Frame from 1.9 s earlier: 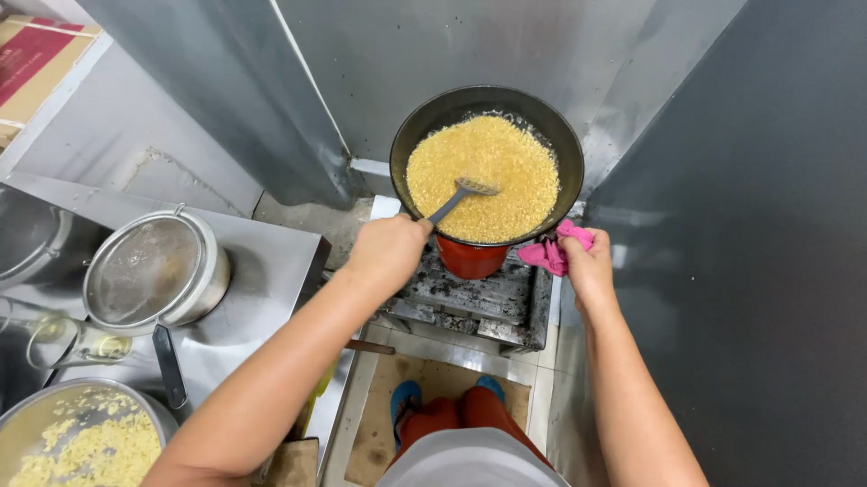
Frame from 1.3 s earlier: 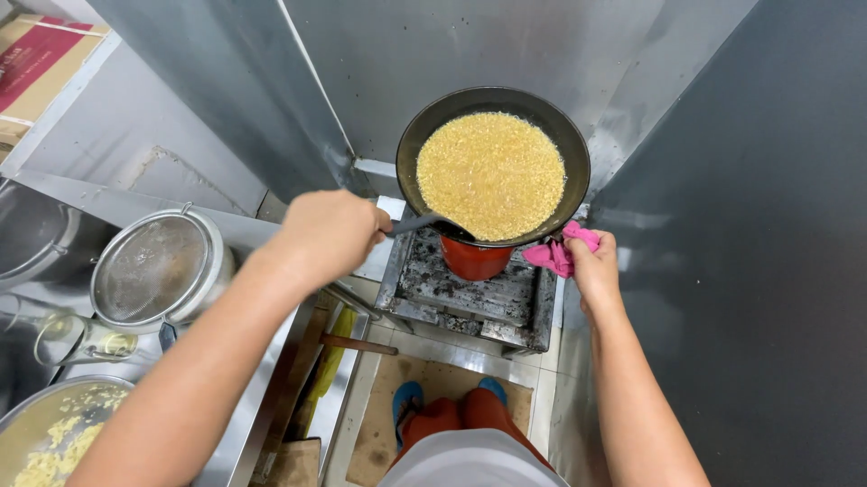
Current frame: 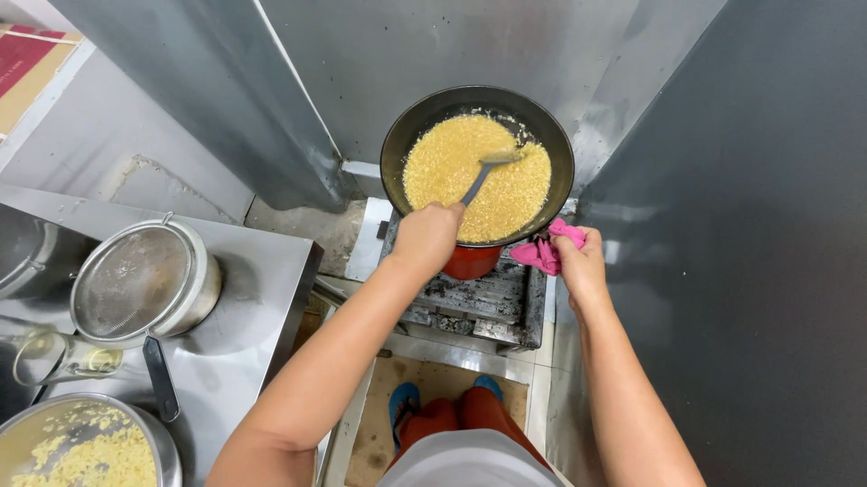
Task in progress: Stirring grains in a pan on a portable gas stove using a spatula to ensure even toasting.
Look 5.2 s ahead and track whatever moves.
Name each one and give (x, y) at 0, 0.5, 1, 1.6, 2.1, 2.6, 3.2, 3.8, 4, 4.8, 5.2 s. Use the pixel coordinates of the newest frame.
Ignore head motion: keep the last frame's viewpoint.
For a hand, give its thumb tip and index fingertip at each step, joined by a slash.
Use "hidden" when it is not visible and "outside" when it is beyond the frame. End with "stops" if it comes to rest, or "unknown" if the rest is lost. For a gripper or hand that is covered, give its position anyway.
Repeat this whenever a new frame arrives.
gray slotted spatula: (478, 181) (432, 209) (416, 221) (459, 149) (428, 163) (403, 205) (427, 205) (451, 150) (467, 172) (397, 214) (442, 235)
left hand: (453, 222)/(459, 221) (389, 231)/(393, 231) (367, 248)/(373, 253) (433, 183)/(437, 177) (393, 195)/(397, 198) (363, 243)/(368, 249) (381, 236)/(389, 232) (438, 191)/(441, 186) (444, 214)/(451, 207) (346, 222)/(347, 229) (401, 259)/(408, 256)

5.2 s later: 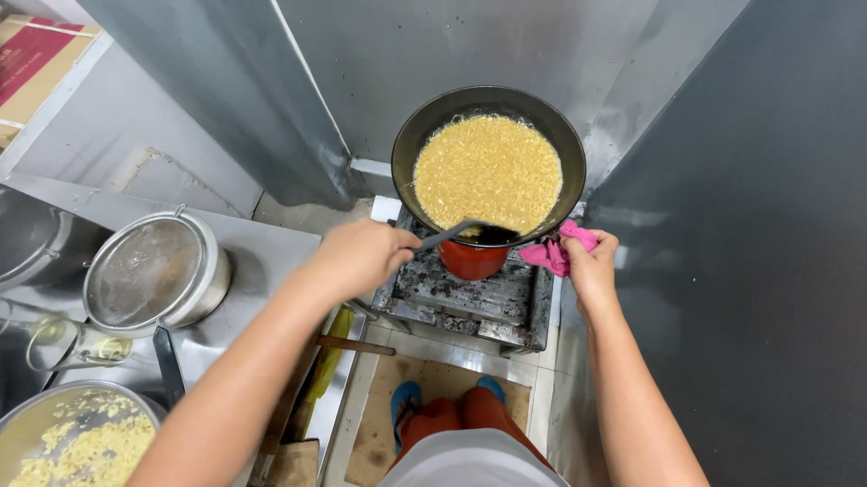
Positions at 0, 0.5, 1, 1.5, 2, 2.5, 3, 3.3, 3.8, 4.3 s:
gray slotted spatula: (451, 233) (473, 172) (457, 180) (422, 214) (415, 220) (437, 166) (431, 167) (440, 220) (471, 214) (466, 199)
left hand: (409, 255)/(417, 252) (457, 210)/(460, 201) (429, 222)/(435, 214) (380, 244)/(385, 250) (366, 243)/(368, 246) (410, 198)/(416, 193) (399, 206)/(407, 205) (408, 226)/(418, 227) (426, 240)/(434, 237) (423, 252)/(421, 238)

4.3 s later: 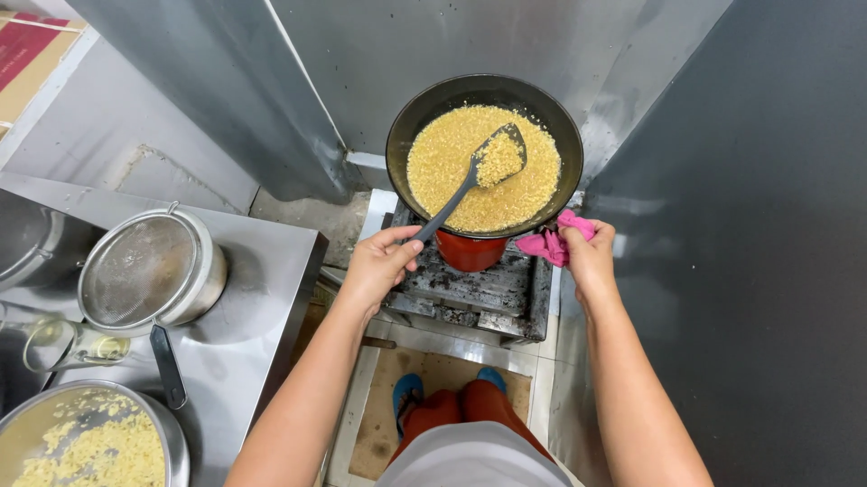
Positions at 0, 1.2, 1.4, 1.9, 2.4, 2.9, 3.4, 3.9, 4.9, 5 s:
gray slotted spatula: (463, 189) (438, 207) (433, 204) (418, 154) (409, 123) (474, 115) (481, 166) (384, 176) (392, 188) (376, 187)
left hand: (420, 244)/(419, 230) (411, 212)/(416, 212) (404, 207)/(410, 208) (384, 179)/(388, 177) (382, 159)/(383, 150) (432, 138)/(437, 132) (428, 176)/(439, 168) (316, 182)/(332, 176) (332, 207)/(339, 202) (308, 196)/(320, 196)

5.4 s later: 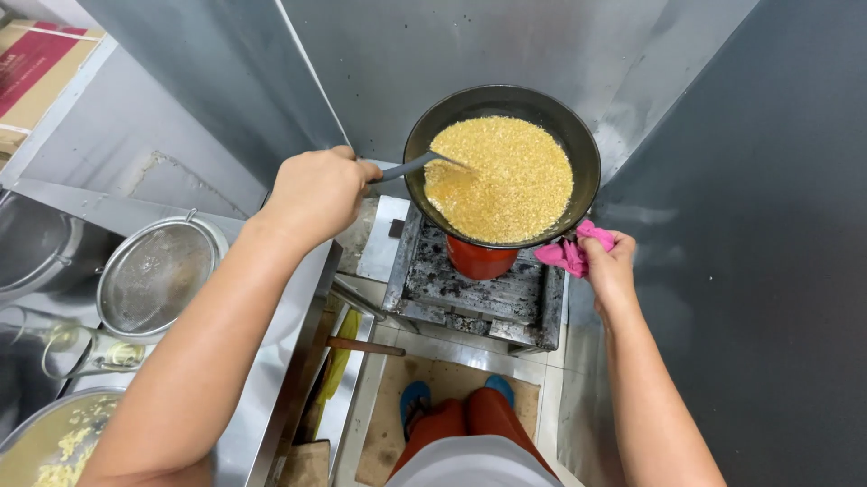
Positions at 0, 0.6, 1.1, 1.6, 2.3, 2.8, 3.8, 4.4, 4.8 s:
gray slotted spatula: (417, 164) (444, 189) (452, 192) (446, 202) (433, 214) (424, 191) (457, 204) (473, 214) (481, 195)
pink cloth: (572, 249) (572, 247) (573, 246) (605, 268) (589, 369) (583, 397) (566, 445) stops
left hand: (359, 190)/(371, 185) (405, 226)/(411, 219) (425, 245)/(425, 227) (418, 283)/(418, 262) (415, 302)/(414, 274) (401, 265)/(401, 238) (425, 219)/(435, 216) (429, 232)/(438, 223) (438, 242)/(448, 222)
right hand: (585, 233)/(603, 234) (585, 233)/(603, 233) (586, 232)/(604, 233) (633, 253)/(639, 259) (610, 354)/(612, 358) (608, 384)/(606, 386) (592, 435)/(590, 439) stops

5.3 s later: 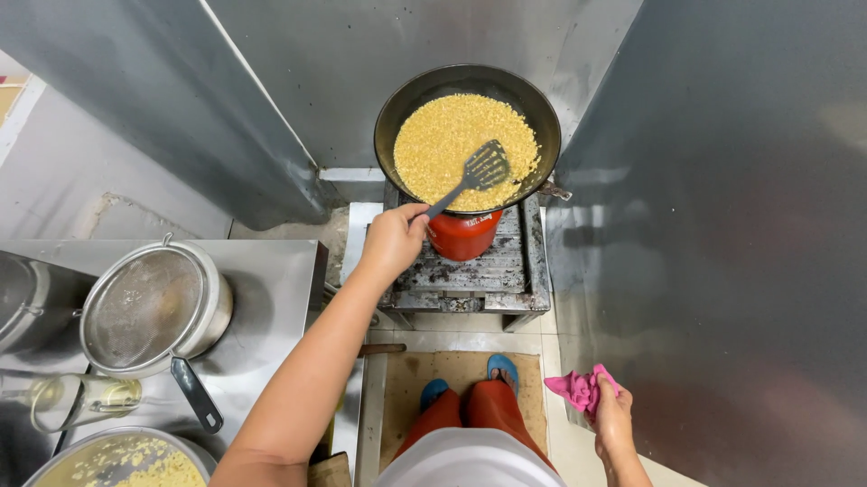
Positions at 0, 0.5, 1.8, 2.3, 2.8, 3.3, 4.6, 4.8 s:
gray slotted spatula: (462, 187) (426, 187) (382, 129) (400, 108) (469, 98) (471, 151) (461, 158) (456, 141)
pink cloth: (580, 390) (578, 389) (565, 224) (550, 204) stops
left hand: (423, 217)/(427, 207) (397, 202)/(403, 199) (364, 162)/(357, 167) (379, 143)/(373, 143) (428, 117)/(430, 112) (411, 164)/(422, 157) (429, 195)/(431, 186) (422, 179)/(427, 175)
right hand: (603, 373)/(605, 383) (601, 373)/(603, 383) (585, 208)/(590, 217) (560, 187)/(572, 187) stops

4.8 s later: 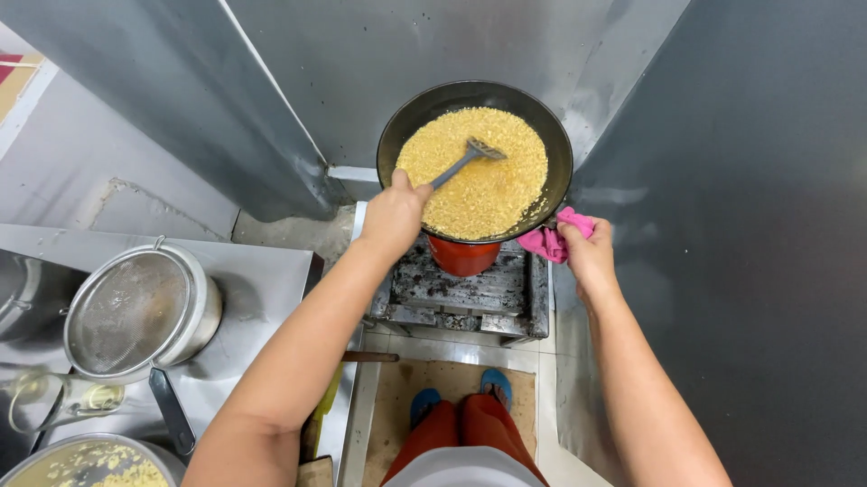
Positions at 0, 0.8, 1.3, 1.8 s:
gray slotted spatula: (459, 165) (414, 229) (444, 188) (478, 181)
left hand: (420, 202)/(426, 197) (368, 275)/(377, 276) (410, 232)/(415, 227) (459, 230)/(459, 226)

